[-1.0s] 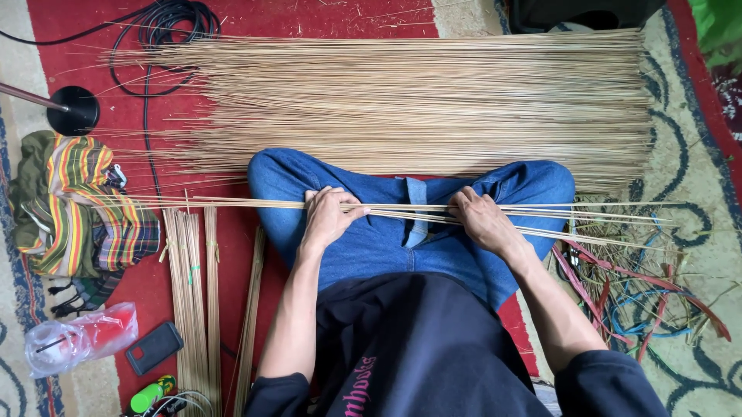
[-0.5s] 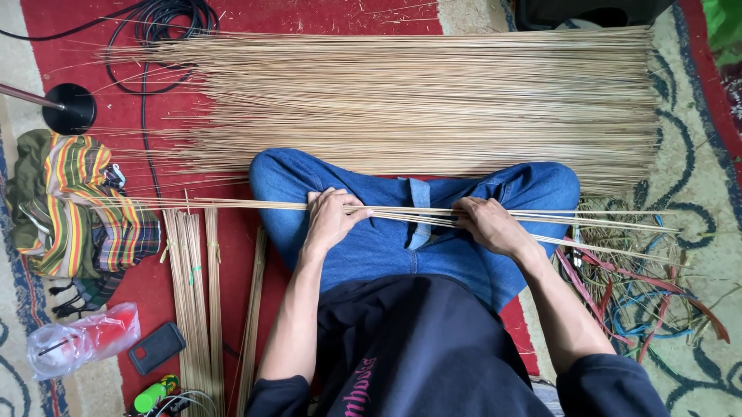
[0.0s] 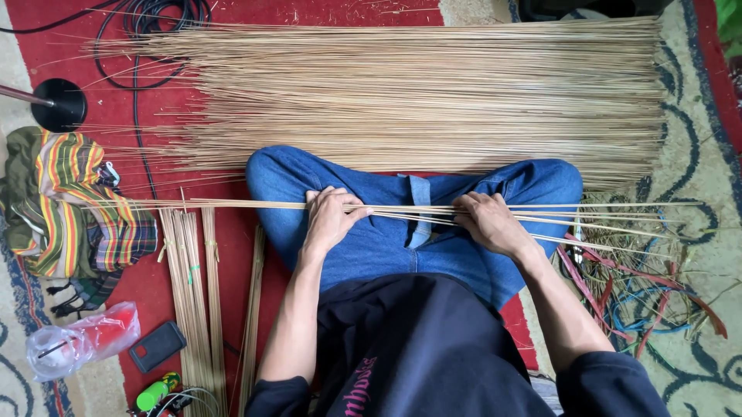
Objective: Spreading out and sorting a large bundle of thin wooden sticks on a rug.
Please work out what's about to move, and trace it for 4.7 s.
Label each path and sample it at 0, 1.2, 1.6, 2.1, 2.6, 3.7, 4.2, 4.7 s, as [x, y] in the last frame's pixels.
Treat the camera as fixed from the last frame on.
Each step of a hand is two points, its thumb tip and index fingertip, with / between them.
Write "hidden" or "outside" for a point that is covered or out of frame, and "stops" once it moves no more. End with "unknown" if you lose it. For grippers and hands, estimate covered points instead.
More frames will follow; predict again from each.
left hand: [371, 211]/[362, 211] [374, 214]/[361, 208] [381, 174]/[368, 161] [378, 145]/[380, 136] [381, 146]/[380, 144] [365, 215]/[363, 212] [364, 217]/[361, 212] [372, 170]/[372, 164]
right hand: [456, 223]/[455, 209] [451, 229]/[451, 215] [455, 189]/[460, 169] [481, 152]/[478, 147] [480, 148]/[483, 145] [502, 225]/[498, 223] [493, 224]/[491, 214] [479, 171]/[479, 159]

